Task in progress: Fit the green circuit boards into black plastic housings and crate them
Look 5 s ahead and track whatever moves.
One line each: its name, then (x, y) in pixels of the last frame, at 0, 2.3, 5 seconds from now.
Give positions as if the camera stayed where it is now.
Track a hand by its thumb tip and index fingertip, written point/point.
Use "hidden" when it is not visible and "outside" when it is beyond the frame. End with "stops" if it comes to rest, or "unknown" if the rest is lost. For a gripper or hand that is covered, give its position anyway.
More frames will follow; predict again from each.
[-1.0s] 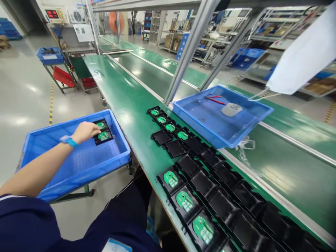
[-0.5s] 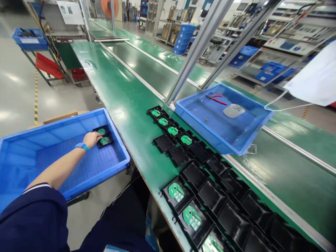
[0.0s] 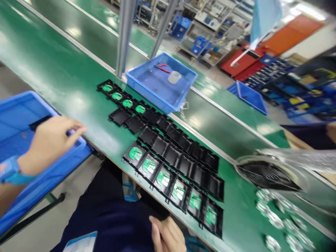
left hand: (86, 130)/(82, 129) (147, 182)/(143, 178) (178, 199)/(173, 191)
right hand: (156, 223)/(152, 220) (178, 242)/(172, 234) (237, 234)/(229, 220)

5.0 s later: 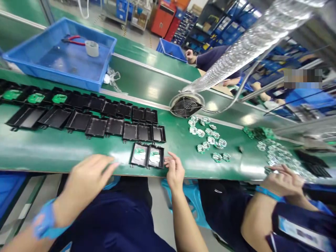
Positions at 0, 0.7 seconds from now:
left hand: (108, 165)/(109, 162) (139, 158)/(136, 160)
right hand: (169, 158)/(167, 152) (158, 177)/(153, 169)

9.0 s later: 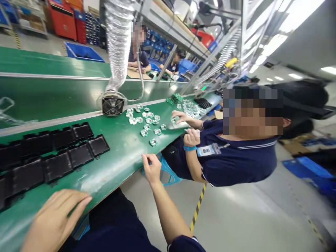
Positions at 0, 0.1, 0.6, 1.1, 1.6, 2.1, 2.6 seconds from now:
round green circuit board: (154, 141) (154, 141) (156, 142) (156, 142) (119, 163) (97, 142) (103, 142)
right hand: (143, 156)/(141, 158) (156, 152)/(153, 154) (162, 143)/(160, 141) (159, 144)/(156, 147) (119, 165)/(114, 168) (116, 159)/(113, 158) (119, 160)/(116, 156)

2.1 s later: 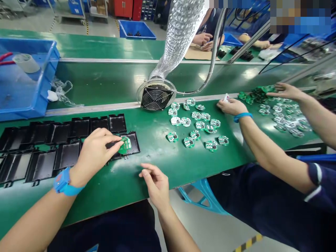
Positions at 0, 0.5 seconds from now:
round green circuit board: (125, 145) (132, 141)
left hand: (122, 143)/(122, 140) (130, 139)/(127, 141)

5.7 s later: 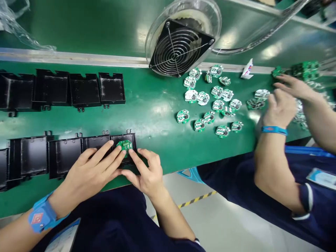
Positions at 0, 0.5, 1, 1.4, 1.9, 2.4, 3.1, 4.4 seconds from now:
round green circuit board: (183, 116) (183, 116) (183, 116) (183, 116) (182, 115) (187, 120) (98, 162) (97, 151)
left hand: (119, 169)/(125, 153) (118, 168)/(125, 153) (118, 164)/(124, 152) (171, 118)/(165, 119) (182, 107)/(176, 110) (189, 113)/(179, 117) (55, 158)/(61, 145) (94, 169)/(96, 155)
right hand: (123, 171)/(131, 152) (124, 167)/(131, 151) (122, 166)/(129, 150) (180, 144)/(178, 134) (186, 126)/(188, 117) (197, 128)/(186, 120) (111, 158)/(107, 153) (99, 170)/(103, 154)

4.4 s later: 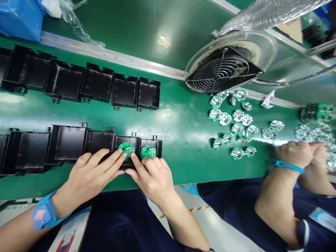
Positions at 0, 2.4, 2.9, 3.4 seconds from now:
round green circuit board: hidden (267, 106) (152, 194) (102, 188)
right hand: (128, 170)/(133, 154) (269, 109)/(259, 111) (162, 192)/(165, 192) (128, 189)/(128, 187)

